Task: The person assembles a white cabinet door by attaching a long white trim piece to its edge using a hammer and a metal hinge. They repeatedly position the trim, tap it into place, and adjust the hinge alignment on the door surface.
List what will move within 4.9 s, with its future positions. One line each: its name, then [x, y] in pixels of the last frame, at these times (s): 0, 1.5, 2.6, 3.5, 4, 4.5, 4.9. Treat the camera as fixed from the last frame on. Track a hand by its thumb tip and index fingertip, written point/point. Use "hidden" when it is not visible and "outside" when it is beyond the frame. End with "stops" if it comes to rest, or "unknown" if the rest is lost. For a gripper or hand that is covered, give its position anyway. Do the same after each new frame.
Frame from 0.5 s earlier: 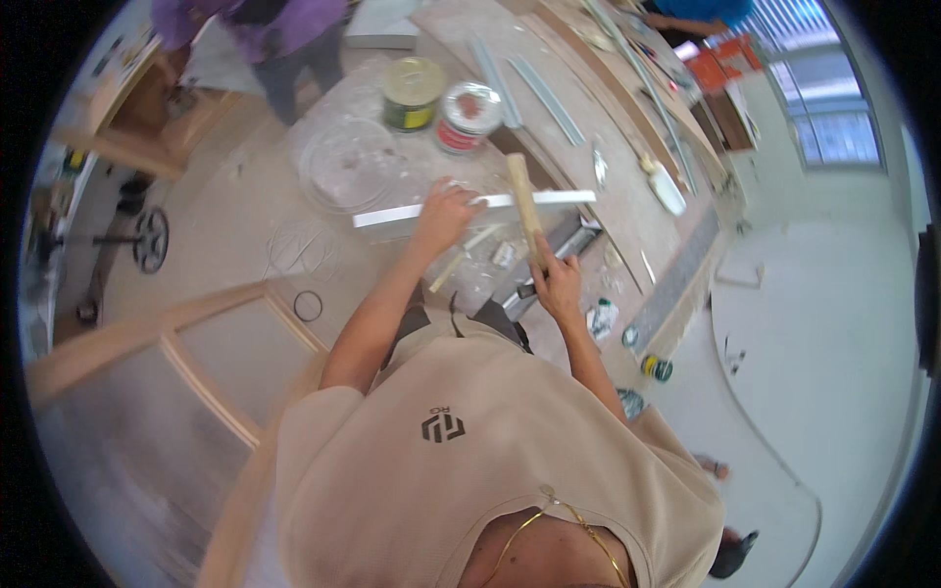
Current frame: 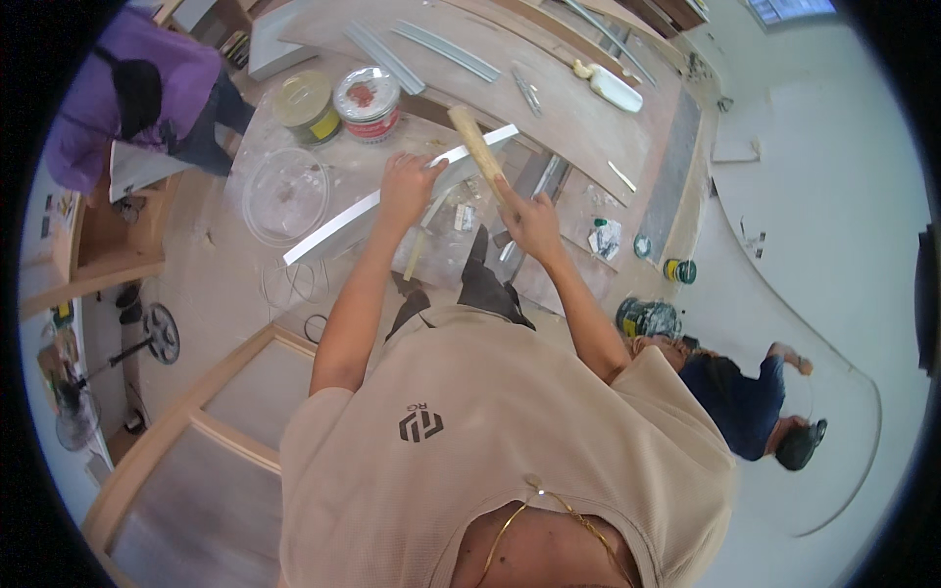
white cabinet door panel: [400, 198] [408, 200] [396, 204] [397, 206] [403, 200] [407, 201] [422, 192]
claw hammer with wooden handle: [493, 173] [452, 190] [314, 275] [317, 269] [397, 228] [471, 192] [517, 164]
left hand: [430, 175]/[446, 163] [316, 259]/[306, 244] [314, 252]/[304, 241] [316, 253]/[304, 241] [317, 255]/[308, 238] [376, 216]/[380, 196] [404, 196]/[408, 176]
right hand: [504, 215]/[503, 180] [466, 231]/[461, 197] [365, 285]/[331, 267] [364, 281]/[332, 259] [432, 256]/[413, 222] [478, 233]/[477, 197] [514, 214]/[521, 172]

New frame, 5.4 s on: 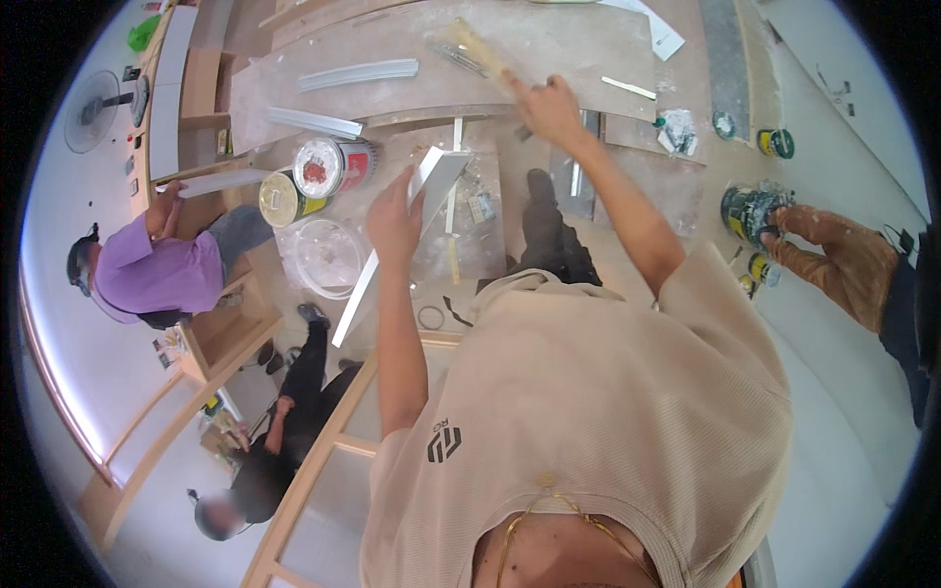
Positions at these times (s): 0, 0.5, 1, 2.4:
white cabinet door panel: [412, 220] [425, 195] [431, 179] [407, 186]
claw hammer with wooden handle: [500, 73] hidden hidden [454, 73]
flat metal blade tool: [459, 59] [459, 59] hidden [496, 149]
left hand: [421, 193]/[412, 170] [415, 168]/[412, 156] [407, 173]/[404, 169] [452, 179]/[444, 163]
right hand: [525, 105]/[505, 70] [532, 70]/[521, 47] [481, 88]/[480, 73] [499, 176]/[507, 157]

